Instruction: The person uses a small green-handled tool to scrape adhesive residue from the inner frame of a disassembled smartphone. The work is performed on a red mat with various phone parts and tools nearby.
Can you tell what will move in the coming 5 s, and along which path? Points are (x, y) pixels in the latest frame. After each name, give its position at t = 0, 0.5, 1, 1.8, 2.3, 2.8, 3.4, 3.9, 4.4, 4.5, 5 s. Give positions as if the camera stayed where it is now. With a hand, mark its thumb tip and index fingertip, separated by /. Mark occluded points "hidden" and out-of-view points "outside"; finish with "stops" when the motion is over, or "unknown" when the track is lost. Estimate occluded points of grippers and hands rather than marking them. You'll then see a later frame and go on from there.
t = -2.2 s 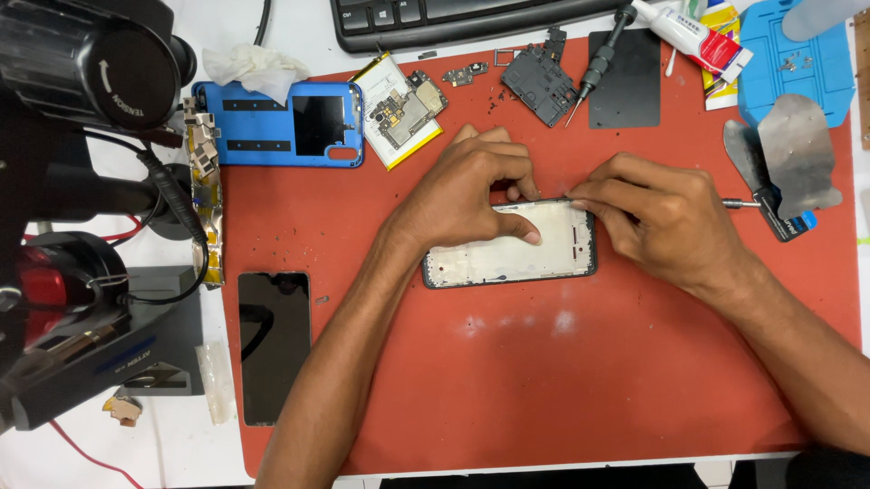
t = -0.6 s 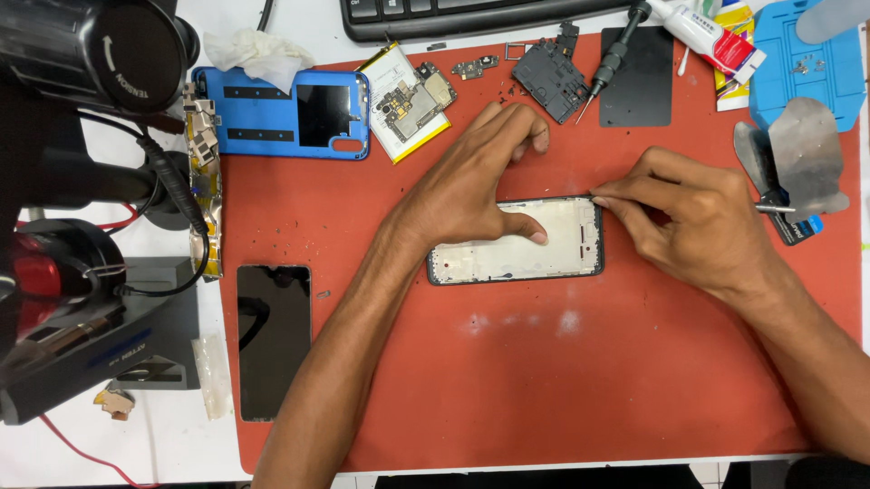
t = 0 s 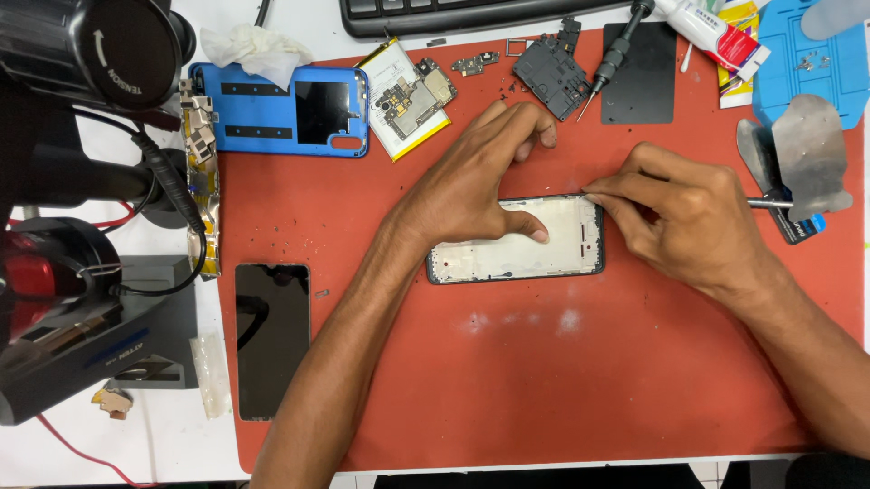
green-handled scraping knife: (680, 198) (680, 198) (689, 199) (669, 198) (696, 195) (701, 194) (669, 193) (658, 202) (664, 206) (665, 204) (694, 204)
right hand: (602, 187)/(591, 186) (599, 187)/(590, 186) (602, 191)/(594, 186) (586, 196)/(576, 188) (617, 189)/(610, 188) (625, 181)/(609, 193) (629, 182)/(589, 188) (588, 193)/(596, 193) (602, 189)/(601, 197) (604, 193)/(604, 201) (642, 173)/(667, 197)

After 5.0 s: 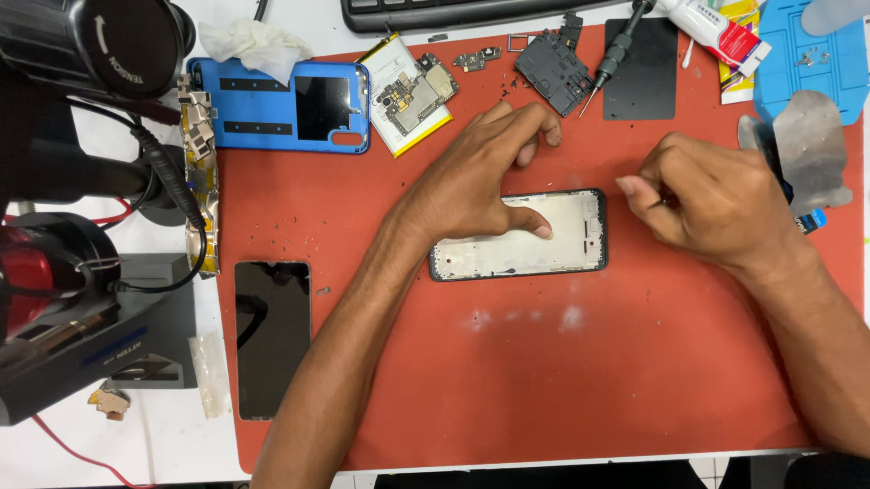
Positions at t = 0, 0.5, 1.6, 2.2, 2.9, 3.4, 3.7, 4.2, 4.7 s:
green-handled scraping knife: (696, 198) (690, 192) (688, 199) (674, 198) (669, 196) (688, 198) (662, 194) (675, 195) (679, 192)
left hand: (556, 246)/(549, 153) (560, 243)/(547, 164) (557, 241)/(540, 184) (555, 245)/(546, 181) (559, 247)/(555, 164) (560, 249)/(555, 160) stops
right hand: (644, 168)/(669, 192) (625, 187)/(615, 182) (618, 198)/(616, 189) (608, 194)/(601, 191) (607, 187)/(595, 193) (618, 188)/(613, 188) (609, 186)/(588, 192) (610, 186)/(595, 192) (609, 187)/(598, 190)

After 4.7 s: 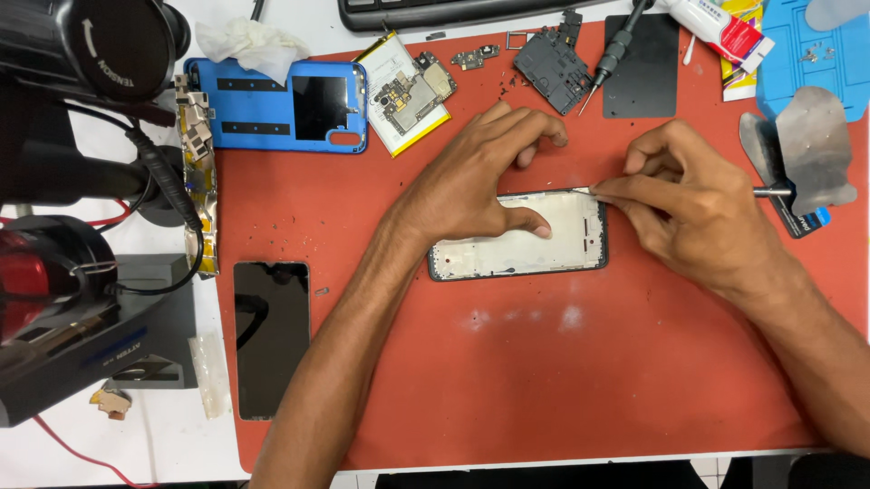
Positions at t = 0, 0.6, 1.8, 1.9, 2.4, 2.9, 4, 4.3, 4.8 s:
green-handled scraping knife: (680, 192) (642, 195) (684, 197) (686, 193) (677, 190) (689, 198) (668, 202) (682, 194) (683, 196)
left hand: (561, 249)/(559, 155) (560, 251)/(561, 145) (590, 182)/(576, 185) (580, 174)/(573, 178) (542, 152)/(478, 169) (523, 230)/(510, 190) (529, 235)/(520, 194) (569, 187)/(554, 200) (560, 197)/(550, 229)
right hand: (609, 187)/(598, 190) (584, 190)/(566, 191) (623, 173)/(607, 176) (628, 169)/(611, 173) (613, 188)/(607, 185) (616, 186)/(608, 192) (613, 179)/(607, 175) (633, 161)/(625, 158) (634, 168)/(627, 164)

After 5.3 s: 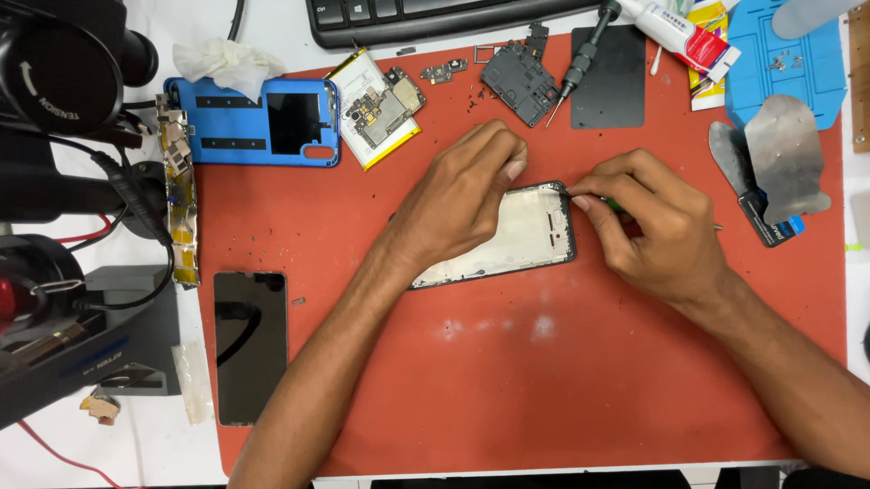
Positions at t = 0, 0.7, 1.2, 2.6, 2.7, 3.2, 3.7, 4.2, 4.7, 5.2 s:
green-handled scraping knife: (631, 208) (623, 204) (633, 206) (631, 208) (632, 208) (635, 203) (643, 190) (653, 183) (634, 184) (634, 172)
left hand: (513, 158)/(507, 176) (521, 166)/(463, 176) (516, 182)/(513, 191) (520, 208)/(523, 193) (520, 209)/(523, 194) (519, 210)/(519, 195) (518, 211)/(519, 194) (517, 210)/(518, 195) (517, 212)/(517, 196) (530, 198)/(533, 191)
right hand: (583, 189)/(576, 189) (574, 193)/(562, 193) (574, 192)/(565, 197) (577, 190)/(560, 192) (578, 191)/(562, 192) (590, 188)/(561, 191) (611, 187)/(564, 193) (610, 179)/(565, 187) (591, 181)/(552, 189) (596, 150)/(585, 146)

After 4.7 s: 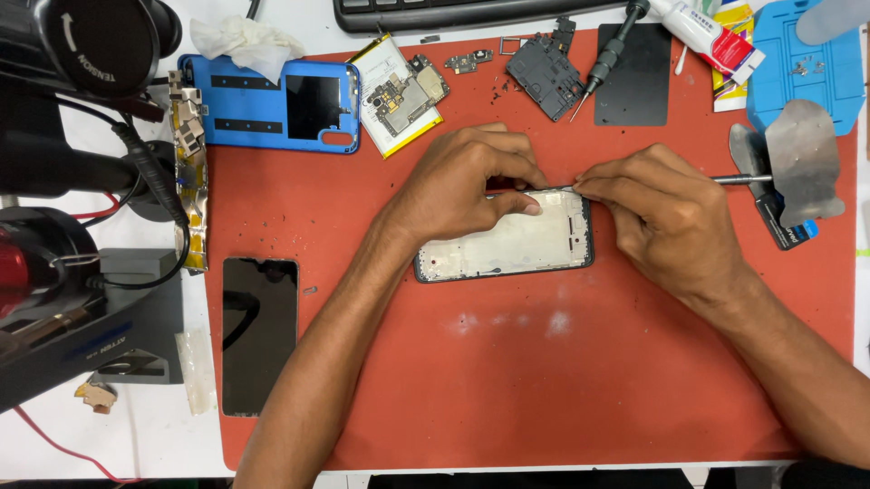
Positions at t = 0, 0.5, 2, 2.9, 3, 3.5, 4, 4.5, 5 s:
green-handled scraping knife: (663, 183) (664, 172) (652, 181) (673, 198) stops
left hand: (541, 208)/(541, 192) (555, 194)/(558, 188) (558, 183)/(545, 200) (474, 172)/(436, 177) (475, 198)/(472, 165) (493, 221)/(521, 188) stops
right hand: (619, 179)/(579, 186) (625, 148)/(615, 144) (580, 179)/(597, 160) (609, 186)/(599, 166) (604, 198)/(604, 172) (606, 198)/(613, 191) (606, 198)/(611, 191) (602, 193)/(606, 188) (607, 194)/(601, 185)

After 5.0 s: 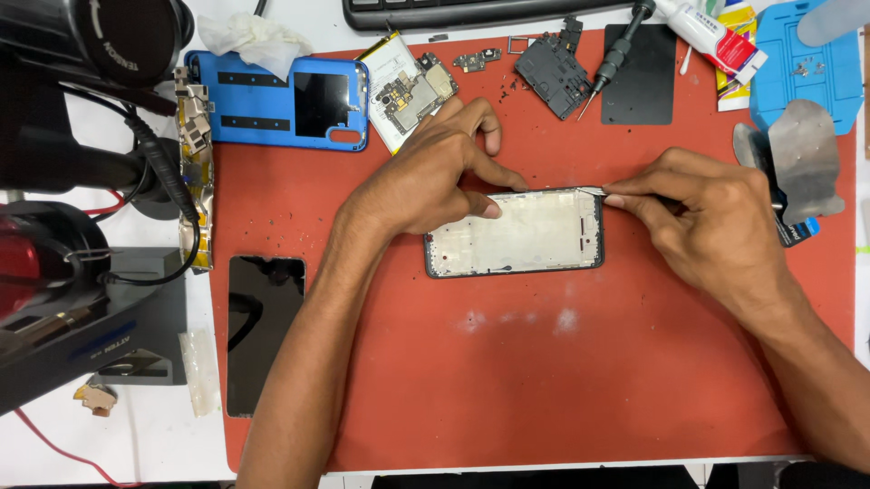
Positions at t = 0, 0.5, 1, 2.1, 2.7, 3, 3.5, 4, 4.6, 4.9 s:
green-handled scraping knife: (681, 198) (668, 196) (649, 197) (602, 198) (641, 196) (609, 193) (604, 198) (632, 198) (614, 196) (643, 189)
left hand: (499, 213)/(533, 183) (497, 220)/(529, 190) (486, 214)/(520, 112) (484, 212)/(528, 97) (484, 213)/(532, 100) (485, 208)/(535, 102) (491, 216)/(522, 102) (491, 220)/(516, 101) (490, 223)/(512, 115) (489, 222)/(508, 110)
right hand: (615, 193)/(609, 183) (604, 191)/(600, 188) (586, 189)/(575, 192) (557, 190)/(540, 196) (587, 183)/(569, 193) (555, 184)/(538, 194) (553, 189)/(538, 197) (583, 186)/(556, 195) (569, 184)/(546, 193) (576, 184)/(578, 181)

